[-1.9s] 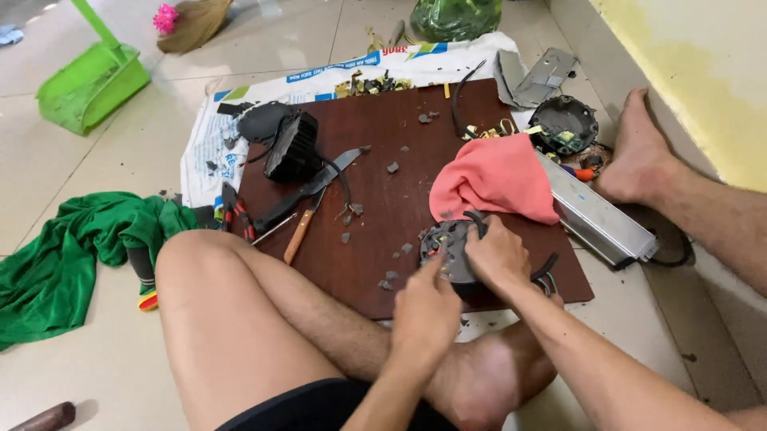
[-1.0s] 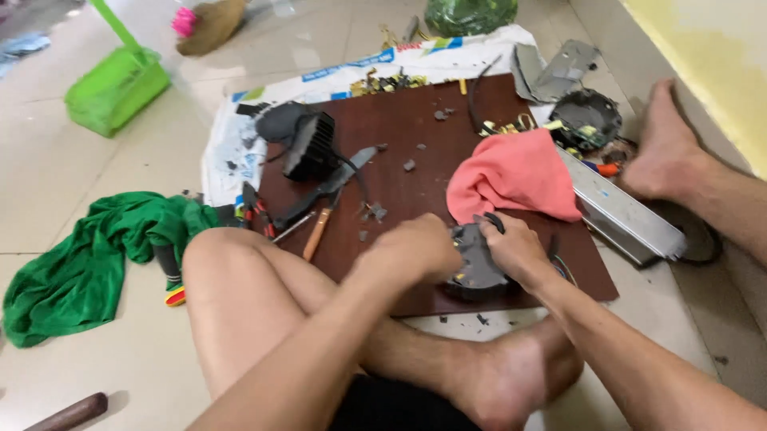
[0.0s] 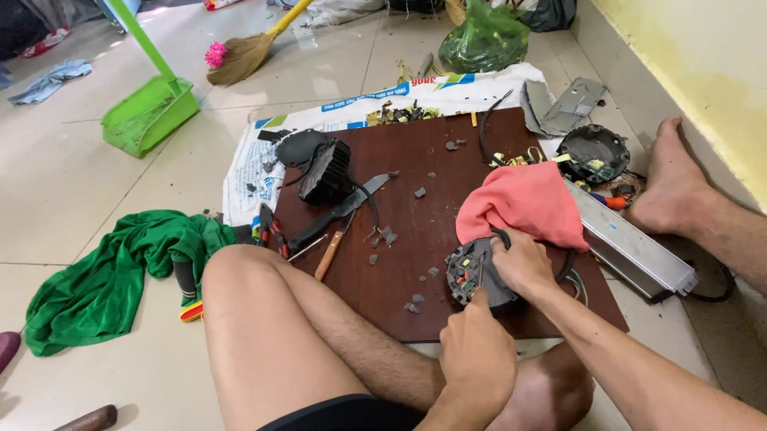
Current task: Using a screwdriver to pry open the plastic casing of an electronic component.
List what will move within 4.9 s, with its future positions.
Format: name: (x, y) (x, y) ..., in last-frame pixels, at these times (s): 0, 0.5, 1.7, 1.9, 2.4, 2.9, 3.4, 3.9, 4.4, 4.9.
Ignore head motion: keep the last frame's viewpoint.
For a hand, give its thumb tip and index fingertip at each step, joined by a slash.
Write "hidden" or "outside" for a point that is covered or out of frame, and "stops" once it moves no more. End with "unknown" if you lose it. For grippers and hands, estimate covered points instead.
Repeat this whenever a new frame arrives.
round black and gray electronic casing: (482, 274) (480, 278) (494, 285) (493, 289) (502, 297) (489, 285) (484, 288) stops
blue-handled screwdriver: (481, 281) (482, 286) hidden hidden hidden (469, 298) (444, 298) (428, 262) (433, 278) (437, 293)
left hand: (486, 335)/(481, 300) (496, 329)/(483, 300) (444, 274)/(445, 274) (439, 284)/(434, 270) (455, 296)/(458, 294) (465, 332)/(466, 309) (441, 306)/(446, 294) (416, 263)/(418, 274) (432, 295)/(434, 296) (425, 315)/(433, 303)
right hand: (497, 242)/(496, 239) (497, 243)/(498, 235) (496, 247)/(490, 242) (488, 251)/(482, 244) (481, 252)/(480, 256) (498, 251)/(497, 246) (486, 252)/(484, 249) (484, 252)/(477, 248) (475, 253)/(473, 253) (481, 253)/(478, 247)

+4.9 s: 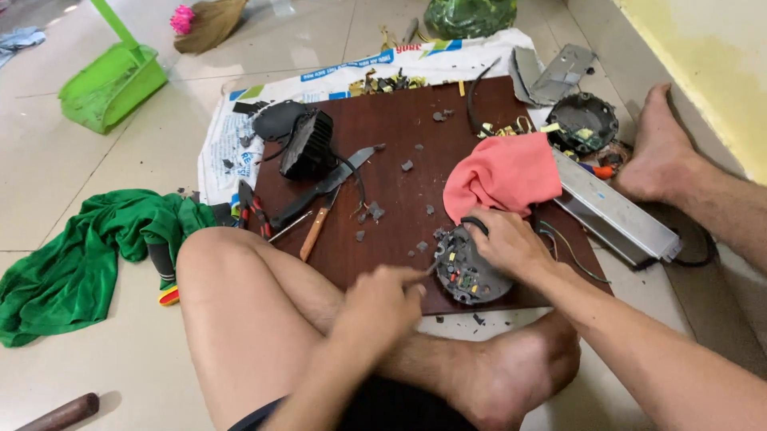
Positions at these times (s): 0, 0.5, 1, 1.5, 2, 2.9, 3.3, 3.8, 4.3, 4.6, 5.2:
round black and gray electronic casing: (473, 266) (475, 269) (478, 267) (475, 257) (476, 262) (480, 271) (479, 272) (479, 257) (473, 242) stops
blue-handled screwdriver: (427, 272) (416, 237) (442, 281) (425, 292) (423, 298) (424, 298) (424, 298) (422, 297) (419, 293) (414, 292) (443, 269)
left hand: (415, 294)/(423, 281) (407, 237)/(408, 246) (431, 304)/(437, 289) (421, 316)/(421, 298) (417, 320)/(419, 308) (417, 318)/(420, 308) (417, 320)/(420, 310) (419, 320)/(417, 306) (422, 318)/(415, 299) (422, 323)/(415, 292) (425, 282)/(439, 276)
right hand: (471, 230)/(468, 224) (470, 230)/(462, 228) (474, 228)/(469, 224) (478, 225)/(478, 216) (464, 232)/(463, 224) (466, 231)/(470, 231) (475, 249)/(459, 240) (491, 203)/(486, 217) (496, 186)/(486, 205) (485, 210)/(492, 209) (482, 227)/(496, 220)

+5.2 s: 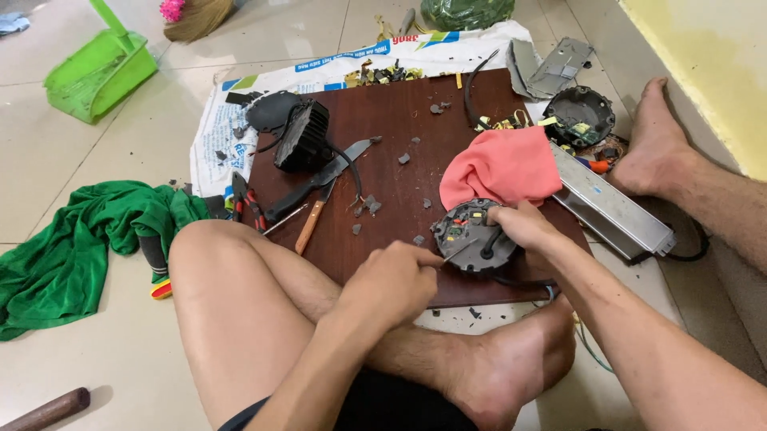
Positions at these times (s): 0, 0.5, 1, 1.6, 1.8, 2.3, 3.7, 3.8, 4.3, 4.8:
blue-handled screwdriver: (443, 261) (455, 262) (466, 262) (442, 265) (434, 266) hidden (443, 262) (440, 265) (443, 267) (416, 285)
left hand: (426, 274)/(439, 268) (439, 271)/(442, 268) (466, 305)/(467, 287) (449, 260)/(456, 252) (431, 284)/(438, 265) (441, 297)/(441, 290) (423, 282)/(436, 272) (418, 287)/(434, 277) (433, 282)/(439, 272) (408, 301)/(415, 294)
right hand: (482, 219)/(495, 212) (489, 199)/(486, 209) (499, 198)/(496, 206) (509, 200)/(507, 205) (511, 200)/(507, 204) (490, 203)/(486, 207) (487, 208)/(483, 210) (488, 209)/(484, 211) (485, 207)/(487, 205) (463, 227)/(465, 222)

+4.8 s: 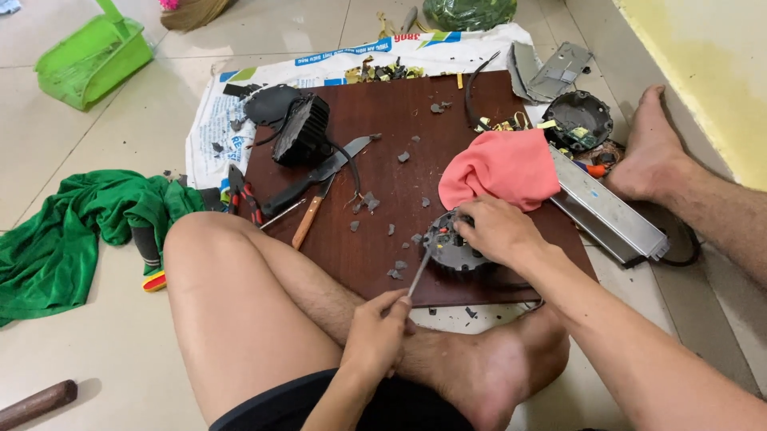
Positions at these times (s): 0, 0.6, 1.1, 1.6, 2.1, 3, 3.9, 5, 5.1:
round black and gray electronic casing: (465, 243) (463, 243) (463, 243) (463, 243) (463, 243) (475, 237) (514, 207) (473, 222) (467, 223)
blue-handled screwdriver: (413, 285) (411, 284) (411, 283) (364, 240) (348, 211) (348, 211) hidden (361, 210) (351, 213)
pink cloth: (500, 169) (500, 169) (500, 169) (500, 167) (479, 104) (448, 236) (409, 114) (456, 131) (456, 131)
left hand: (404, 300)/(412, 294) (401, 298)/(416, 304) (402, 298)/(417, 312) (367, 262)/(365, 262) (422, 200)/(377, 165) (437, 244)/(433, 225) (395, 148)/(387, 139) (384, 257)/(367, 246) (379, 264)/(363, 253)
right hand: (461, 227)/(463, 222) (458, 198)/(471, 171) (442, 237)/(446, 230) (479, 180)/(504, 142) (507, 99)/(498, 99) (454, 228)/(482, 216) (524, 197)/(537, 191) (493, 217)/(503, 198) (486, 219)/(492, 200)

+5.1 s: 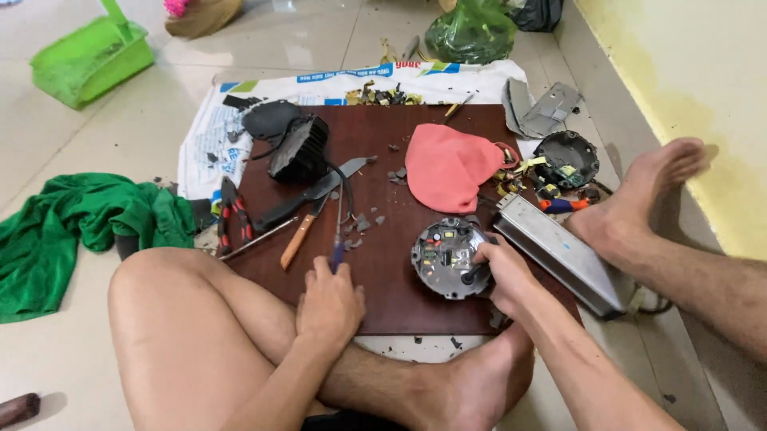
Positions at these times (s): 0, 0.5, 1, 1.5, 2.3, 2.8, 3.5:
round black and gray electronic casing: (454, 257) (436, 270) (442, 262) (442, 284) (441, 281) (442, 284) (447, 271)
blue-handled screwdriver: (338, 238) (335, 252) (355, 302) hidden hidden (362, 266) (360, 269)
left hand: (362, 290)/(347, 278) (338, 271)/(328, 273) (345, 306)/(349, 304) (374, 277)/(373, 282) (382, 230)/(386, 238) (354, 257)/(357, 258) (353, 275)/(359, 271)
right hand: (473, 254)/(479, 232) (445, 251)/(438, 230) (451, 234)/(447, 225) (450, 250)/(445, 242) (453, 247)/(450, 241) (445, 244)/(450, 245) (462, 236)/(465, 234)

